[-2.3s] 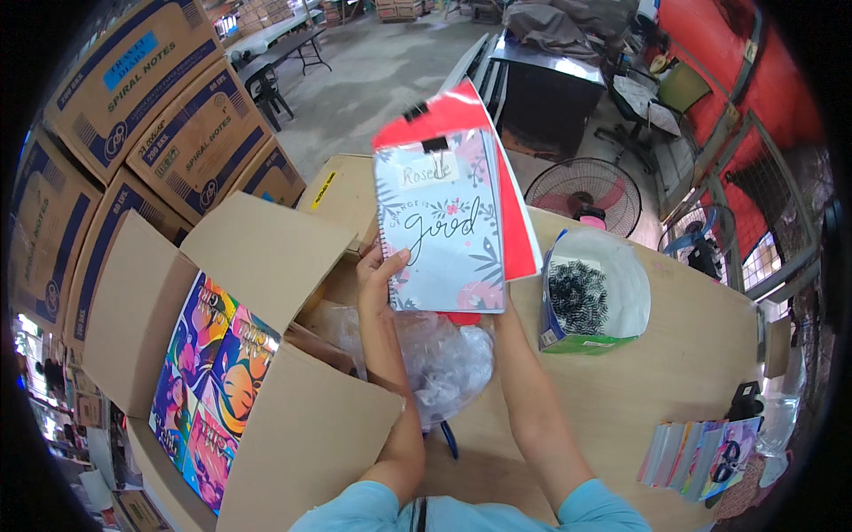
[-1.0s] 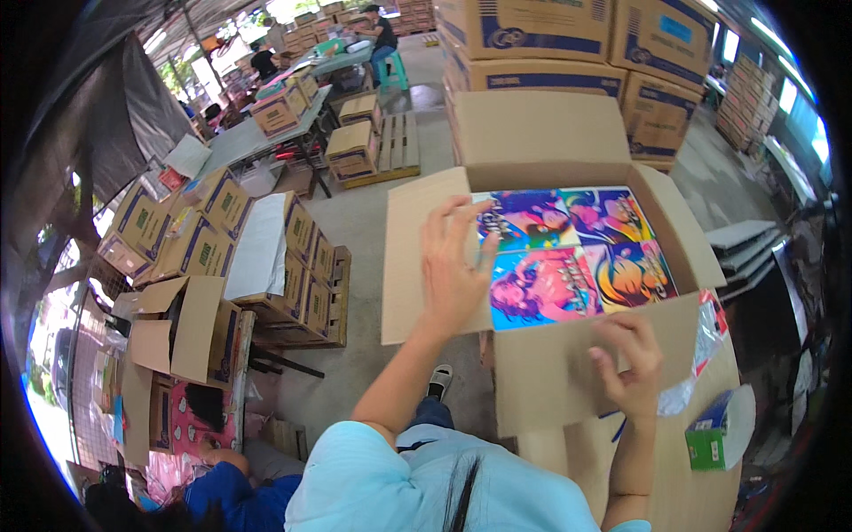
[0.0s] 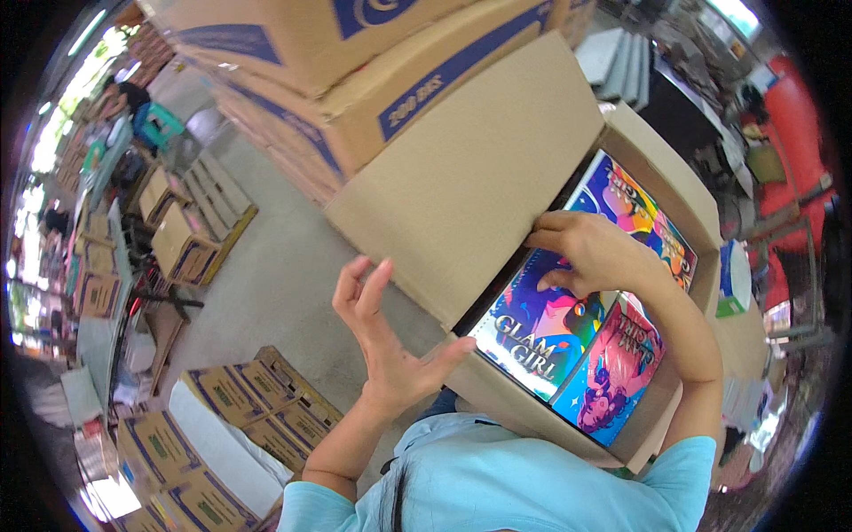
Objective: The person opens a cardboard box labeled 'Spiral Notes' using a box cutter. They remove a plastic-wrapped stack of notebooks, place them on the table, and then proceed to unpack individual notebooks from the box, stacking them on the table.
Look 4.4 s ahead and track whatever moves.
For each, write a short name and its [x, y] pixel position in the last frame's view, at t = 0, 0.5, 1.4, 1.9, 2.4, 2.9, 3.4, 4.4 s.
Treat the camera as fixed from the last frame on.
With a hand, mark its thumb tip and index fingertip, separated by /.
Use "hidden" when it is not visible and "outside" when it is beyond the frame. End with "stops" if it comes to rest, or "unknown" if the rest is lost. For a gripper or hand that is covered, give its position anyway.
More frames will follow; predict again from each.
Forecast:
stack of blue-purple Glam Girl notebooks: [539, 326] [539, 326] [539, 326] [518, 315] [513, 311] [525, 313] [517, 308] [522, 292]
left hand: [460, 331]/[386, 269] [463, 295]/[394, 224] [536, 305]/[537, 273] [527, 249]/[525, 279] [532, 252]/[529, 281] [538, 237]/[536, 278] [520, 277]/[508, 284] [398, 179]/[397, 158]
right hand: [551, 289]/[532, 243] [542, 343]/[486, 305] [612, 331]/[605, 293] [628, 363]/[630, 329] [623, 353]/[623, 317] [628, 355]/[632, 317] [634, 358]/[641, 316] [684, 302]/[612, 279]

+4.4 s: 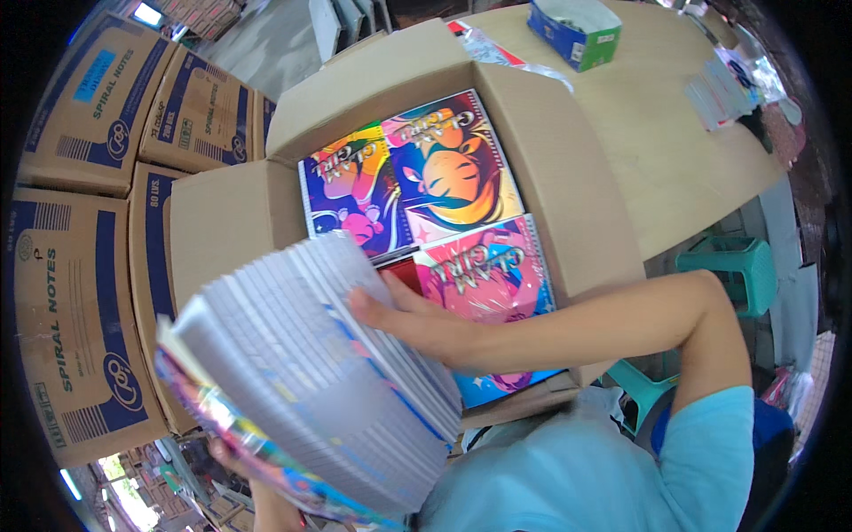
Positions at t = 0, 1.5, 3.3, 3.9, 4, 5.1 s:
stack of blue-purple Glam Girl notebooks: [313, 379] [670, 107] [660, 133] stops
stack of pink-blue Glam Girl notebooks: [490, 299] [490, 299] [487, 302] [488, 302] [488, 301] [396, 419]
left hand: [223, 397]/[224, 369] [676, 93]/[659, 90] [416, 270]/[465, 273] [449, 294]/[462, 296] [448, 295]/[463, 294] outside/[363, 494]
right hand: [349, 292]/[369, 273] [688, 112]/[681, 115] [715, 190]/[703, 185] [730, 195]/[715, 189] [731, 199]/[717, 192] [675, 155]/[628, 142]

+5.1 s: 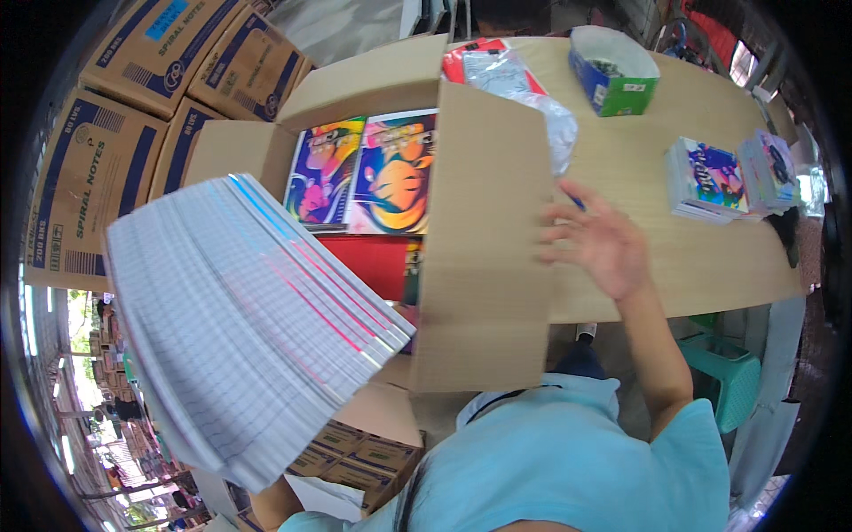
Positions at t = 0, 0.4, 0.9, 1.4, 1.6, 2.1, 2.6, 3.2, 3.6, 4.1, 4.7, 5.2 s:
stack of pink-blue Glam Girl notebooks: [253, 326] [720, 183] [737, 144] [731, 170] stops
roll of packing tape: hidden hidden [485, 74] [485, 74] [485, 74] [365, 175] [367, 156] [743, 66] [765, 158] [750, 150] stops
teal plastic stool: [722, 379] [722, 379] [722, 379] [722, 379] [722, 379] [722, 379] [722, 379] [722, 379] [722, 379] [735, 384] [681, 378] [679, 363]
left hand: [179, 389]/[210, 360] [592, 198]/[590, 172] [733, 173]/[730, 170] [746, 215]/[748, 219] [627, 117]/[614, 115] [370, 137]/[360, 150] [348, 145]/[343, 158] [723, 95]/[737, 69] [757, 180]/[769, 154] [709, 318]/[724, 291] [711, 312]/[732, 291] [717, 294]/[725, 272]
right hand: [609, 209]/[564, 185] [737, 84]/[639, 110] [734, 126]/[706, 117] [732, 154]/[701, 136] [748, 117]/[721, 84] [821, 216]/[815, 182] unknown

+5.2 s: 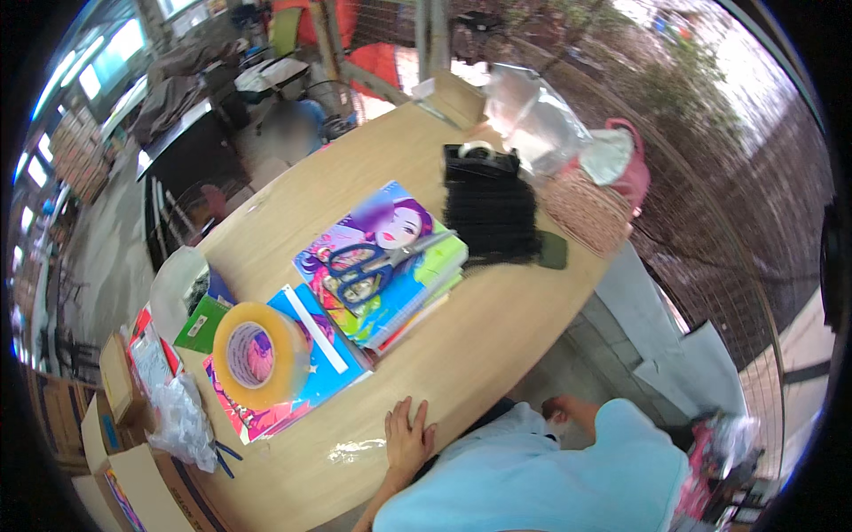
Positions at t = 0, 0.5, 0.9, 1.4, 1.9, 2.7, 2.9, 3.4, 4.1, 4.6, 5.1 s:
stack of blue-purple Glam Girl notebooks: [317, 380] [317, 380] [317, 380] hidden hidden [321, 380] [308, 370] [295, 356] stops
stack of pink-blue Glam Girl notebooks: [296, 366] [296, 366] [296, 366] [296, 366] [296, 366] [283, 368] [267, 350] [253, 335] stops
stack of purple-green notebooks: [382, 266] [382, 266] [382, 266] [382, 266] [382, 266] [383, 266] [366, 258] [354, 241] stops
teal plastic stool: [503, 435] [481, 433] [462, 430] [434, 508] [440, 501] [479, 409] stops
slotted cardboard notebook holder: [453, 100] [453, 100] [453, 100] [453, 100] [453, 100] [453, 100] [453, 100] [453, 100] [450, 58] [464, 348] [451, 355]
blue-handled cutting pliers: [224, 455] [224, 455] [224, 455] [224, 455] [224, 455] [224, 455] [224, 455] [224, 455] [224, 455] [225, 470] [251, 470]
left hand: [433, 427]/[424, 403] [466, 438]/[467, 430] [460, 431]/[454, 428] [483, 422]/[477, 419] [479, 417]/[472, 414] [291, 401]/[295, 369] [271, 390]/[281, 365] [353, 400]/[323, 395] [344, 420]/[307, 437] [229, 430]/[206, 420] [274, 461]/[238, 456]
right hand: [547, 425]/[545, 423] [539, 414]/[529, 406] [505, 339]/[490, 326] [517, 366]/[497, 343] [508, 363]/[490, 341] [439, 282]/[414, 300] [427, 273]/[400, 279] [454, 192]/[451, 179] [488, 68]/[493, 62] [503, 340]/[497, 300] [398, 436]/[363, 395]

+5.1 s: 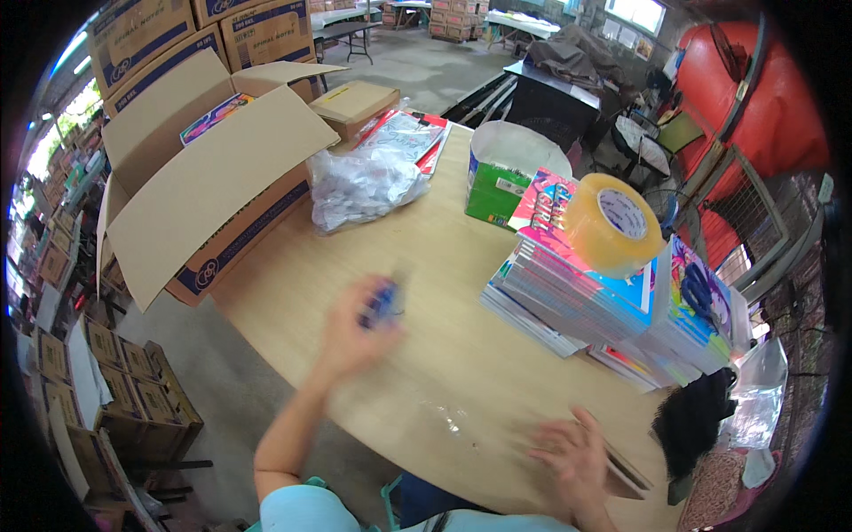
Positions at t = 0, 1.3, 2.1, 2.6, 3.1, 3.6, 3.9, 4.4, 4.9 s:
stack of purple-green notebooks: [686, 319] [686, 319] [686, 319] [686, 319] [686, 319] [686, 319] [686, 319] [658, 310] [652, 348]
slotted cardboard notebook holder: [619, 468] [619, 468] [619, 468] [619, 468] [632, 477] [647, 472] [654, 480] [666, 501] [666, 501]
blue-handled cutting pliers: [381, 303] [713, 463] [694, 504] [647, 527] [667, 493] [667, 493] [669, 487] [698, 501] [698, 501]
crumpled clear plastic bag: [365, 185] [352, 90] [344, 124] stops
green and blue carton of coil scraps: [513, 173] [513, 173] [459, 183] [383, 221] stops
bundle of black spiral coils: [690, 426] [690, 426] [690, 426] [690, 426] [700, 425] [707, 417] [709, 425] stops
left hand: [401, 331]/[383, 278] [339, 79]/[330, 73] [417, 195]/[416, 172] [407, 341]/[398, 289] [567, 450]/[567, 420] [573, 437]/[569, 409] [574, 439]/[574, 406] [579, 356]/[581, 317] [556, 389]/[571, 361]
right hand: [573, 475]/[572, 414] [742, 454]/[741, 444] [726, 487]/[726, 475] [645, 502]/[652, 489] [653, 444]/[672, 418] [668, 438]/[686, 410] [633, 486]/[656, 464] [694, 359]/[660, 339] [681, 411]/[667, 390]

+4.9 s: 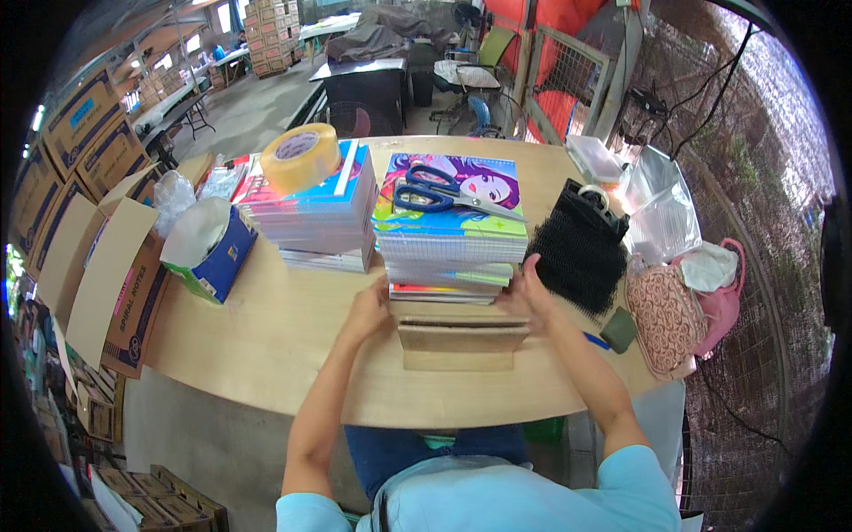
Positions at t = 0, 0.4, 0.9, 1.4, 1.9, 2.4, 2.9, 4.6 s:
blue-handled scissors: [442, 194] [439, 188] [618, 260] [634, 315] [634, 315] [634, 315] [645, 311] [562, 221]
single purple-green notebook: [450, 196] [441, 190] [412, 171] [457, 318] [385, 298] [435, 339] [406, 349] [459, 340]
left hand: [381, 301]/[384, 273] [389, 169]/[375, 179] [343, 153]/[330, 154] [373, 302]/[352, 277] [367, 320]/[361, 308] [400, 345]/[380, 316] [376, 357]/[353, 327] [459, 454]/[437, 410]
right hand: [526, 262]/[513, 254] [462, 205]/[468, 186] [627, 290]/[627, 284] [516, 314]/[522, 283] [432, 308]/[434, 295] [509, 343]/[521, 312] [639, 320]/[648, 307] [643, 229]/[645, 222]

